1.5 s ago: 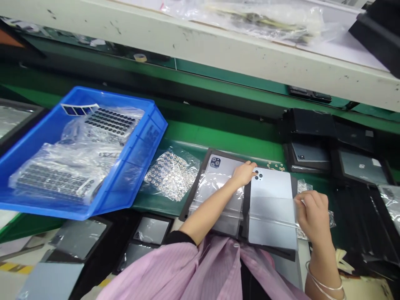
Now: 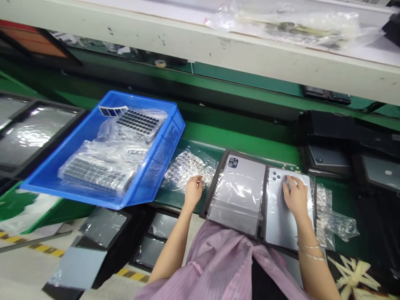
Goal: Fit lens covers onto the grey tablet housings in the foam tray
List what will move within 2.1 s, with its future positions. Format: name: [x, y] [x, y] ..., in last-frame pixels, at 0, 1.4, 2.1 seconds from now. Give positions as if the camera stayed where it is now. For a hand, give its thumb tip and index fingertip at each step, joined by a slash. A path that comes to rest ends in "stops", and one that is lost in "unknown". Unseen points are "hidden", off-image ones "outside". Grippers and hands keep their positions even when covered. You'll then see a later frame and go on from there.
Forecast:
small black lens cover: [201, 181] [201, 177] [235, 200]
left hand: [199, 181]/[202, 178] [207, 173]/[206, 176] [231, 205]/[233, 208]
right hand: [284, 185]/[285, 177] [237, 187]/[234, 186] [237, 199]/[235, 205]

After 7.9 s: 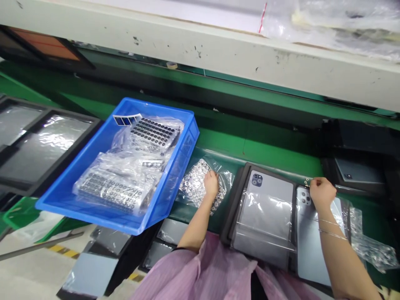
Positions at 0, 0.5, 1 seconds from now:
small black lens cover: hidden [241, 197] [266, 234]
left hand: [217, 175]/[215, 175] [234, 195]/[233, 198] [257, 240]/[261, 247]
right hand: [314, 181]/[313, 180] [297, 185]/[293, 184] [269, 234]/[268, 239]

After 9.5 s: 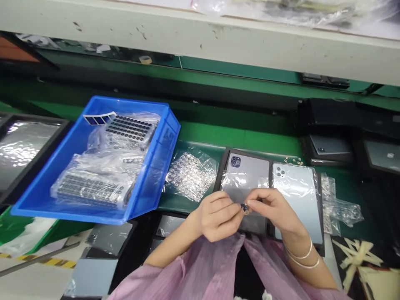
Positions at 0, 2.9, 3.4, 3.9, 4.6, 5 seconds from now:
small black lens cover: [244, 207] [232, 152] stops
left hand: [240, 214]/[243, 224] [235, 170]/[236, 163] [236, 174]/[238, 165] [237, 171]/[238, 161] [233, 171]/[233, 172] [251, 179]/[249, 185]

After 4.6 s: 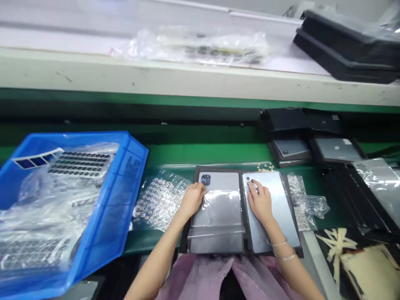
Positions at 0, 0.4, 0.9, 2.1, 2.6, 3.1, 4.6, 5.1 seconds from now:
grey tablet housing: [217, 212] [217, 212] [217, 212] [217, 212] [217, 212] [217, 212] [219, 213] [210, 207]
light blue tablet housing: [271, 211] [271, 211] [271, 211] [271, 211] [271, 211] [271, 211] [268, 211] [262, 211]
small black lens cover: [204, 178] [204, 178] [204, 178] [204, 178] [204, 178] [204, 178] [208, 174] [202, 165]
left hand: [204, 192]/[205, 193] [214, 200]/[215, 207] [209, 195]/[218, 191] [203, 180]/[200, 181] [218, 210]/[194, 190] [213, 204]/[196, 196] [205, 207]/[194, 211] [193, 206]/[187, 192]
right hand: [250, 192]/[248, 182] [252, 199]/[249, 188] [242, 231]/[238, 231] [236, 175]/[236, 167] [236, 171]/[237, 171] [240, 173]/[243, 161] [285, 207]/[289, 208] [281, 206]/[282, 205]

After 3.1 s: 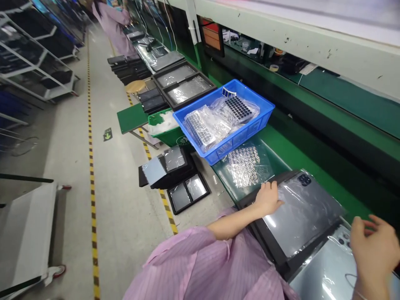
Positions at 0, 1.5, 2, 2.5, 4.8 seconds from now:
grey tablet housing: [301, 213] [299, 216] [295, 203] [300, 167] hidden
light blue tablet housing: [334, 273] [326, 281] [325, 272] [313, 224] [348, 199]
small black lens cover: [304, 176] [306, 179] [308, 169] [318, 151] hidden
left hand: [285, 204]/[276, 183] [282, 198]/[267, 190] [277, 187]/[272, 174] [294, 155]/[288, 153] [310, 216]/[309, 199]
right hand: [351, 217]/[362, 211] outside outside [329, 254]/[317, 246] [332, 230]/[335, 226]

